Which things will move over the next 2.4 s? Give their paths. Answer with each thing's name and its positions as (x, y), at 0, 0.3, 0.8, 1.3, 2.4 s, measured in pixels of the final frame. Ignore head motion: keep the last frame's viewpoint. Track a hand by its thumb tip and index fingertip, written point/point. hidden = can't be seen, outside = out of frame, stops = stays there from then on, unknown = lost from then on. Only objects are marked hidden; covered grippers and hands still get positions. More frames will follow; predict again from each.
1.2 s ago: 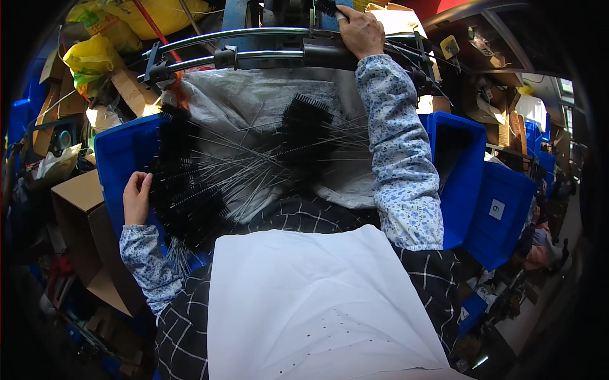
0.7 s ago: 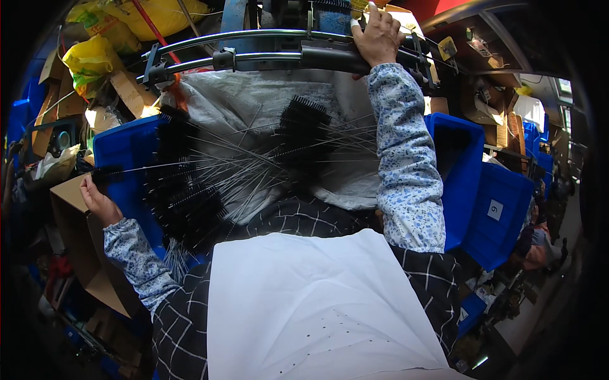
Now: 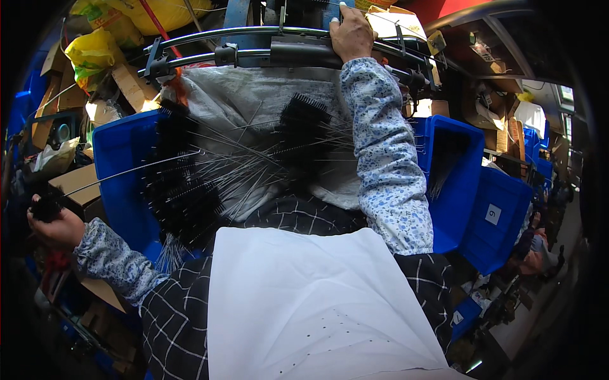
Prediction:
black bristle brush with wire handle: (319, 3) (291, 4) (340, 6) (362, 34) hidden
black bristle brush with wire handle: (59, 198) (73, 177) (93, 149) (200, 92) (340, 14)
black sliding machine carriage: (304, 49) (274, 52) (331, 54) (344, 58) (336, 55)
left hand: (41, 194)/(33, 203) (55, 176)/(44, 171) (70, 154)/(57, 148) (136, 88)/(147, 72) (120, 130)/(126, 134)
right hand: (336, 19)/(345, 7) (310, 13)/outside (355, 22)/(363, 9) (396, 55)/(391, 47) (347, 18)/(349, 11)

